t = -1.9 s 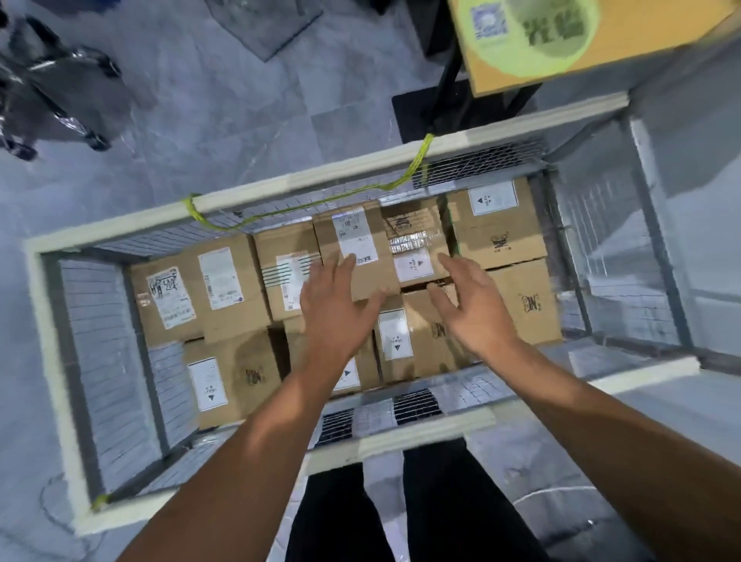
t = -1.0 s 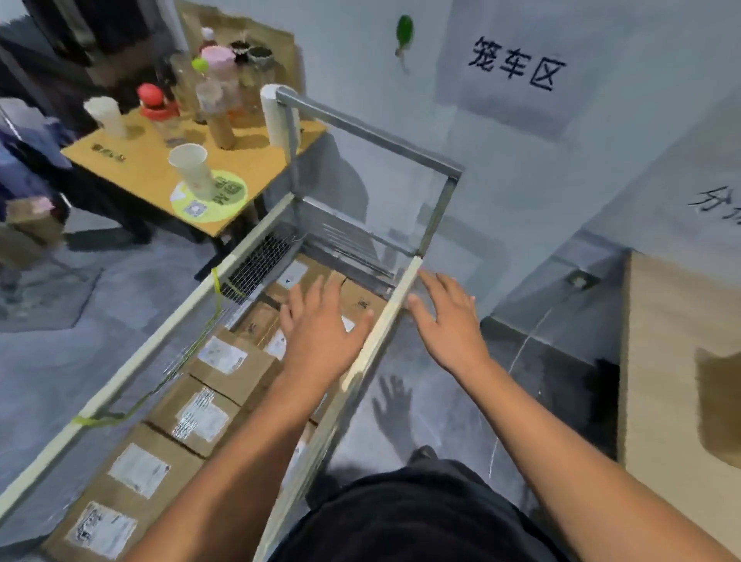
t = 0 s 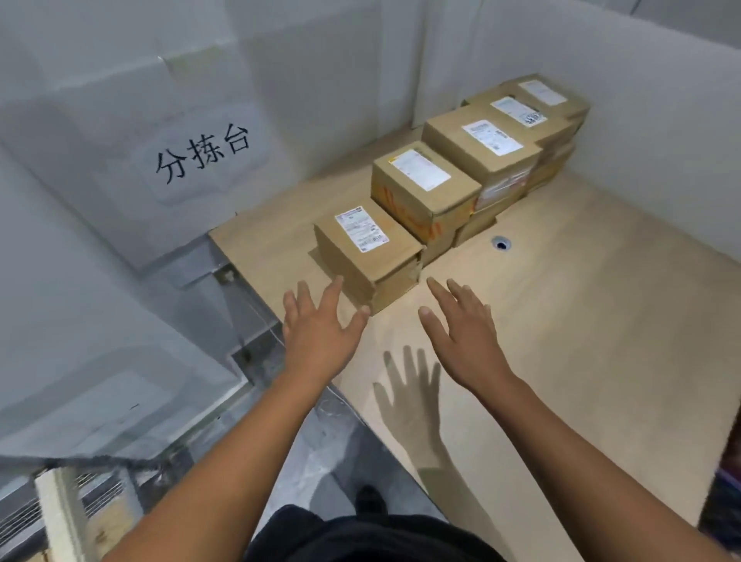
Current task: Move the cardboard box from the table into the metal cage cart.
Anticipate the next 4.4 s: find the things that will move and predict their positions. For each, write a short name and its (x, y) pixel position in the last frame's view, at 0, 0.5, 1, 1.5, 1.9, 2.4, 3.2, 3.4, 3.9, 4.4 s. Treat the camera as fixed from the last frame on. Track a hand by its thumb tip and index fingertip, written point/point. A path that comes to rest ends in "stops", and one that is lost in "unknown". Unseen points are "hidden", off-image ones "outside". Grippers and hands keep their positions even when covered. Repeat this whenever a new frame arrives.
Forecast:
cardboard box with white label and clear tape: (367, 249) (367, 249) (366, 247) (378, 307) (377, 349) (323, 380) outside outside outside outside
left hand: (363, 304)/(336, 273) (373, 249)/(354, 230) (386, 263)/(359, 236) (379, 331)/(372, 300) (382, 375)/(353, 324) (323, 401)/(278, 366) outside outside outside outside
right hand: (427, 307)/(432, 279) (403, 264)/(418, 242) (387, 277)/(407, 257) (402, 320)/(418, 297) (404, 370)/(416, 332) (351, 403)/(356, 345) outside outside outside outside

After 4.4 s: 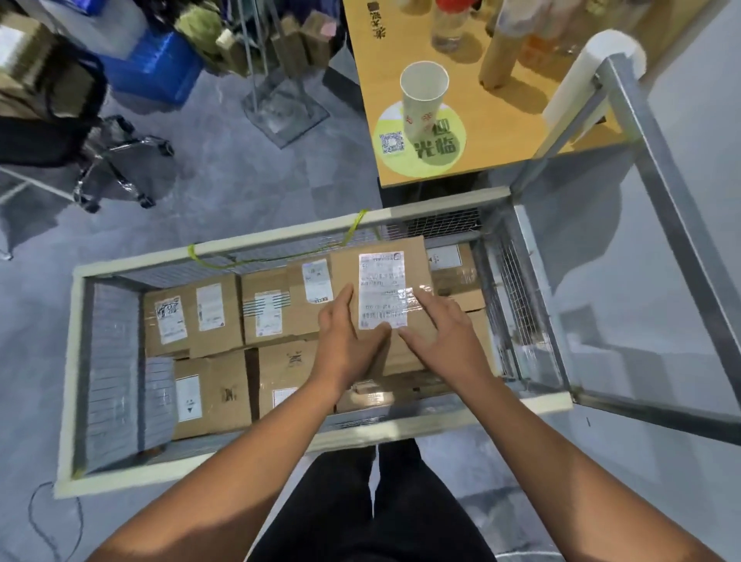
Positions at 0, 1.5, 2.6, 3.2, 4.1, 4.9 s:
cardboard box with white label and clear tape: (384, 304) (371, 284) stops
left hand: (385, 322)/(346, 284) (366, 287)/(348, 266) outside/(654, 544) outside unknown
right hand: (400, 326)/(419, 282) (409, 299)/(419, 277) outside outside unknown

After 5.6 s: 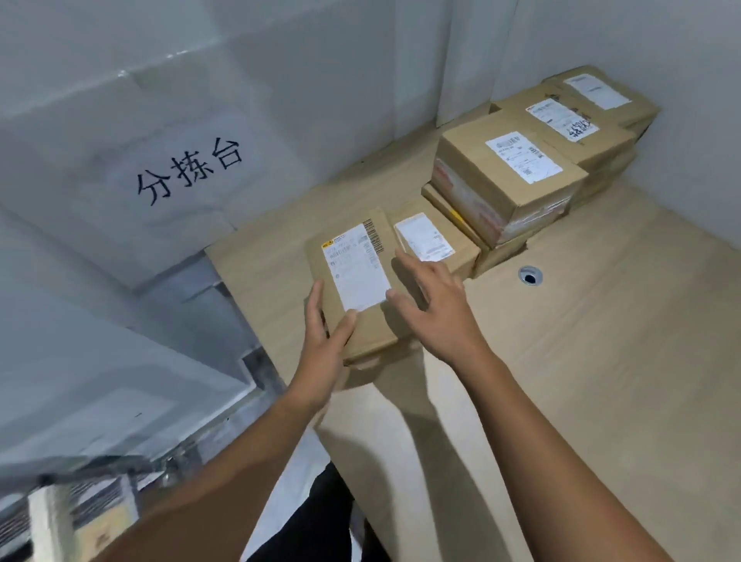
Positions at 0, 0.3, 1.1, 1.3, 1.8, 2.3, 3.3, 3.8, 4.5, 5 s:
cardboard box with orange print and yellow-cornered label: (360, 282) (215, 388) outside outside outside outside outside outside stops
left hand: (356, 310)/(322, 278) (217, 422)/(154, 396) outside outside outside outside outside outside (11, 528)/outside (337, 362)/(320, 319)
right hand: (392, 290)/(400, 249) (239, 402)/(227, 357) outside outside outside outside outside outside (54, 511)/(77, 448) (402, 396)/(428, 350)

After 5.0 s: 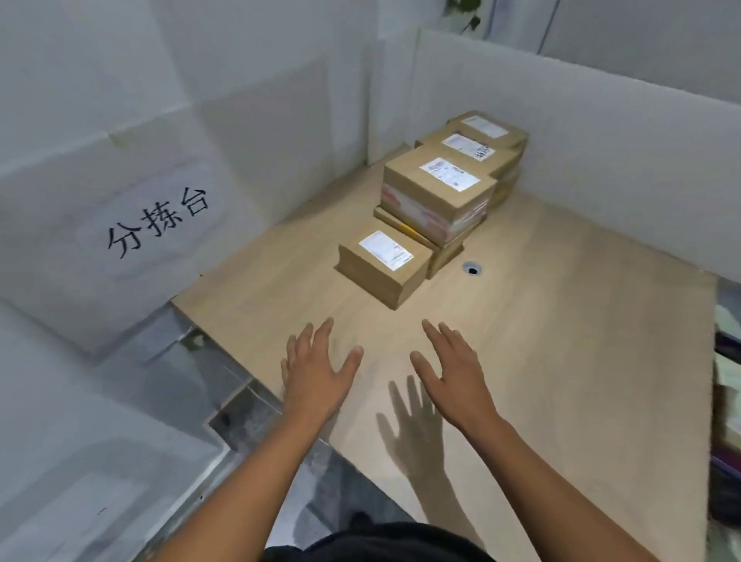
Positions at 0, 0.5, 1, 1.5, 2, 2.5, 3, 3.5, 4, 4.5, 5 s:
small flat cardboard box with white label: (384, 261) (384, 261) (384, 254) (395, 309) (409, 409) (261, 490) outside outside outside outside outside
left hand: (356, 345)/(328, 317) (401, 284)/(370, 265) (402, 257)/(368, 243) (398, 311)/(382, 287) (419, 422)/(392, 380) (254, 495)/(208, 478) outside outside outside outside outside
right hand: (419, 351)/(425, 319) (438, 311)/(451, 289) (433, 290)/(452, 278) (432, 324)/(450, 304) (438, 431)/(444, 391) (287, 495)/(279, 438) outside outside outside outside outside

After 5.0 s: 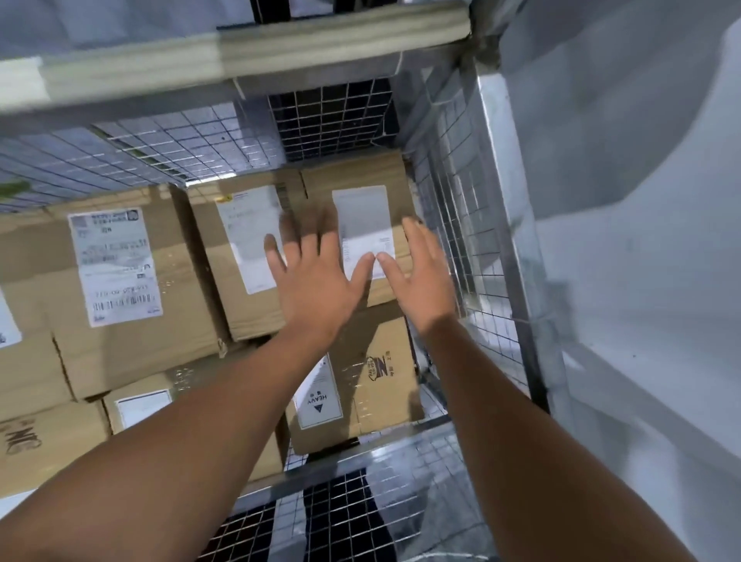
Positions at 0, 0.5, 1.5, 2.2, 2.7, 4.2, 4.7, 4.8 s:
small flat cardboard box with white label: (362, 229) (380, 236) stops
left hand: (368, 250)/(330, 241) (346, 278)/(315, 221) unknown
right hand: (382, 250)/(407, 216) (391, 284)/(408, 248) unknown

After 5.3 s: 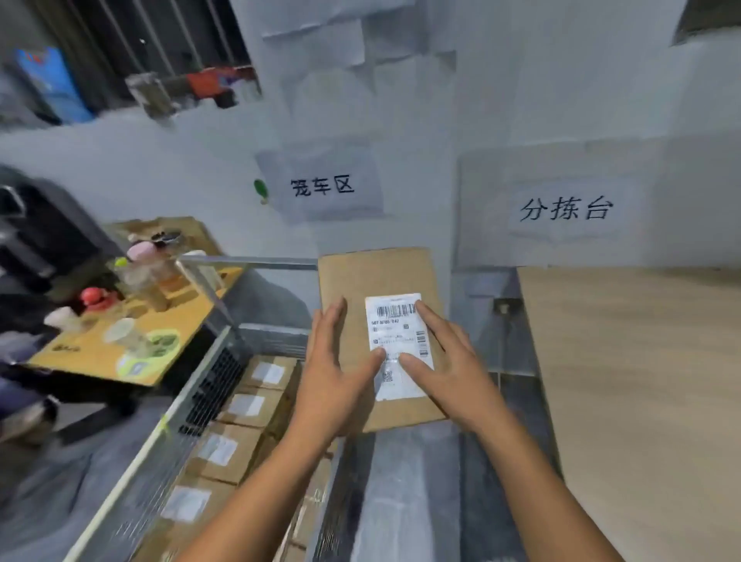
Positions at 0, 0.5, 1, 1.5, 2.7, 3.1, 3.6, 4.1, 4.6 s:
large cardboard box with red-and-white tape: (383, 337) outside outside outside outside outside outside hidden hidden
left hand: (384, 350)/(345, 294) outside outside outside outside outside outside outside (408, 281)/(389, 242)
right hand: (402, 357)/(417, 301) outside outside outside outside outside outside outside/(1, 363) (450, 296)/(475, 261)

